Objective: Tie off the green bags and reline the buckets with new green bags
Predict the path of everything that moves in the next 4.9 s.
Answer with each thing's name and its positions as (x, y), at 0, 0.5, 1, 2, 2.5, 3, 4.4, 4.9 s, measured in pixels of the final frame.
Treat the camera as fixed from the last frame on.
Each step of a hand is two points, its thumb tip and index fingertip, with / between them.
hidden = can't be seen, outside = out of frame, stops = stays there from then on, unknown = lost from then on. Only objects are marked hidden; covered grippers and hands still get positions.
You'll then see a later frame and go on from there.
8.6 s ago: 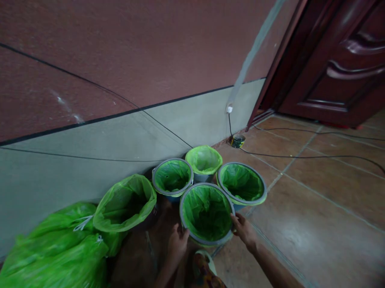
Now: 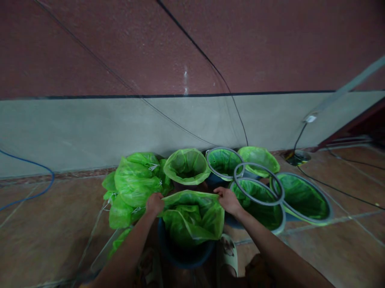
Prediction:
green drawstring bag with contents: (192, 218) (194, 215) (191, 216) (199, 225) (199, 224) (197, 226) (193, 223) (198, 224)
left hand: (159, 202)/(163, 202) (154, 193)/(157, 191) (168, 203)/(159, 195) (182, 203)/(170, 203) unknown
right hand: (222, 199)/(214, 192) (227, 198)/(221, 197) (210, 204)/(208, 198) (200, 217)/(202, 202) (202, 211)/(200, 209) (208, 212)/(202, 209) (217, 204)/(219, 212) (214, 203)/(215, 203)

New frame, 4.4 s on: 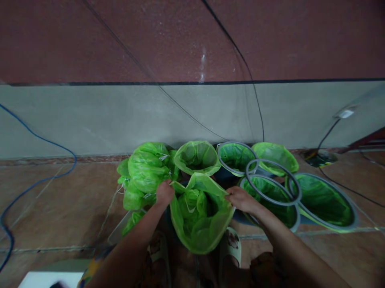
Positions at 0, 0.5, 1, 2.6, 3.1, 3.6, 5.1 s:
left hand: (169, 187)/(172, 188) (183, 199)/(177, 196) (185, 192)/(185, 198) (162, 193)/(164, 192) (175, 185)/(175, 186) (174, 184)/(175, 187) (209, 180)/(205, 190)
right hand: (226, 198)/(228, 205) (223, 196)/(224, 196) (213, 196)/(209, 194) (236, 190)/(236, 193) (226, 183)/(223, 185) unknown

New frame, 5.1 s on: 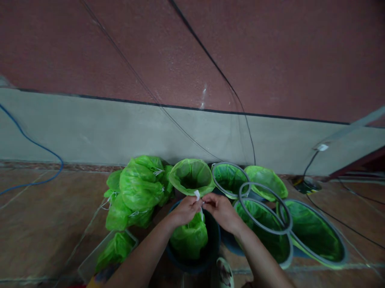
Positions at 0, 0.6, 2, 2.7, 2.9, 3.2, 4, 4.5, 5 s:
left hand: (204, 201)/(200, 212) (203, 198)/(201, 208) (198, 210)/(209, 205) (196, 202)/(196, 205) (183, 202)/(183, 208) (196, 197)/(196, 202) (201, 208)/(202, 209) (200, 206)/(197, 205) (194, 209)/(200, 207)
right hand: (204, 205)/(202, 205) (206, 200)/(204, 203) (205, 207)/(198, 207) (214, 205)/(210, 207) unknown

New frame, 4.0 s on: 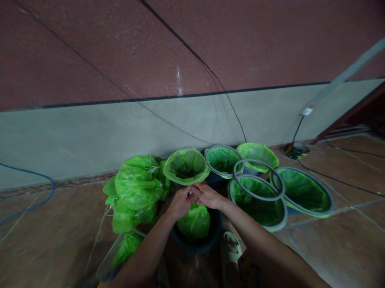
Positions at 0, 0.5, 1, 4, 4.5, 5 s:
green drawstring bag with contents: (194, 218) (193, 218) (193, 217) (194, 221) (189, 224) (194, 218)
left hand: (196, 195)/(198, 196) (195, 193)/(192, 193) (191, 197)/(196, 195) (195, 208)/(196, 189) (187, 186)/(193, 195) (196, 207)/(194, 186)
right hand: (191, 188)/(189, 192) (197, 195)/(193, 193) (199, 195)/(195, 194) unknown

